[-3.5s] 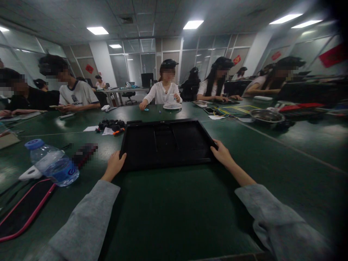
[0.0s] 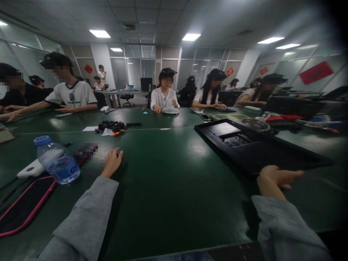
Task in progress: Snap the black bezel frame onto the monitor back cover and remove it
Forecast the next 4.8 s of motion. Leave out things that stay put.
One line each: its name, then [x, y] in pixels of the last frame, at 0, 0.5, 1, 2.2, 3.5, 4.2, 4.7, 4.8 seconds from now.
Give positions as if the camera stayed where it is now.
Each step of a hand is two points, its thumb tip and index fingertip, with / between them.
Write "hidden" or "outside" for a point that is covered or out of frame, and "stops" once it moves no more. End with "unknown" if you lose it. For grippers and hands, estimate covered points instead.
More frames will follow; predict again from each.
black bezel frame: [245, 142] [258, 119] hidden [170, 139] [160, 145] [161, 150] stops
left hand: [121, 152]/[119, 149] [121, 152]/[120, 149] [121, 147]/[114, 143] [122, 147]/[123, 149] [122, 153]/[120, 150] [123, 154]/[121, 151] [129, 156]/[126, 150] [131, 159]/[127, 150]
right hand: [278, 162]/[298, 161] [262, 153]/[291, 144] unknown

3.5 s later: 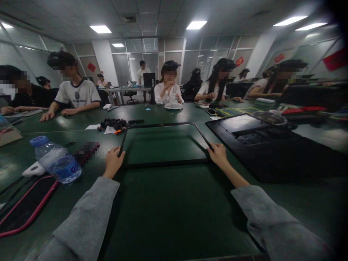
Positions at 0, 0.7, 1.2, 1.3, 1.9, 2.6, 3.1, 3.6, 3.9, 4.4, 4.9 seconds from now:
left hand: [123, 151]/[122, 148] [125, 153]/[122, 150] [130, 154]/[127, 148] [132, 158]/[128, 148] [127, 169]/[118, 151] [124, 169]/[118, 153] [124, 170]/[119, 153] [125, 169]/[120, 152] stops
right hand: [209, 148]/[208, 144] [209, 148]/[210, 145] [205, 148]/[204, 143] [203, 147]/[203, 142] [207, 164]/[212, 142] [208, 163]/[211, 149] [209, 164]/[209, 146] [209, 164]/[208, 146] stops

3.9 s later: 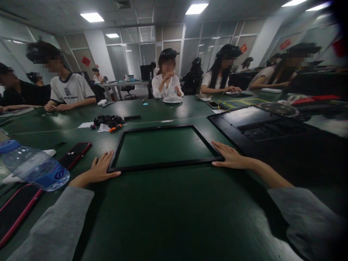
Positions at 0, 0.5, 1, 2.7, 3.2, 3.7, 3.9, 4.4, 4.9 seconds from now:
black bezel frame: [163, 146] [163, 146] [163, 146] [160, 136] [152, 123] [155, 110] [156, 110] [163, 134] [164, 135]
black monitor back cover: [262, 130] [262, 130] [262, 130] [284, 139] [227, 139] [186, 139] [173, 139] [162, 139] [162, 141]
left hand: [119, 171]/[113, 153] [119, 172]/[113, 152] [119, 169]/[114, 152] [129, 164]/[127, 161] [121, 157]/[120, 156] [117, 154]/[116, 151] [117, 154]/[114, 152] [127, 163]/[122, 159] [131, 169]/[127, 165]
right hand: [211, 162]/[211, 142] [211, 161]/[210, 141] [210, 161]/[209, 141] [278, 160]/[337, 143] unknown

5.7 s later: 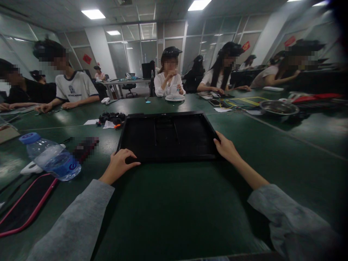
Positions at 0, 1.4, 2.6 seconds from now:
black bezel frame: [167, 136] [168, 136] [169, 144]
black monitor back cover: [167, 137] [168, 137] [169, 144]
left hand: [139, 163]/[135, 159] [122, 149]/[121, 146] [125, 139]/[124, 146]

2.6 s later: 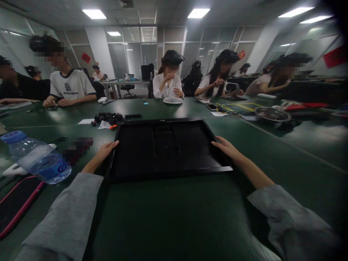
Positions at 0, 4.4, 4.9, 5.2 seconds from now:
black monitor back cover: [166, 147] [267, 137] stops
left hand: [121, 141]/[119, 147] [118, 146]/[119, 147] [120, 150]/[118, 145] [122, 150]/[120, 145]
right hand: [212, 143]/[211, 136] [208, 148]/[207, 137] [211, 151]/[206, 141] [212, 147]/[210, 140]

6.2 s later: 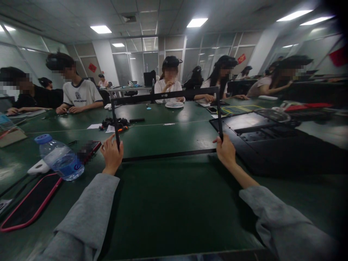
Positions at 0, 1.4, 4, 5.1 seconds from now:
black bezel frame: [169, 125] [166, 145] [163, 123] [169, 139]
black monitor back cover: [261, 136] [261, 136] [166, 141] [169, 140]
left hand: [121, 142]/[119, 138] [127, 150]/[127, 150] [133, 149]/[130, 146] [139, 157]/[138, 151]
right hand: [218, 137]/[217, 135] [211, 147]/[210, 143] [210, 145]/[210, 137] [212, 142]/[212, 135]

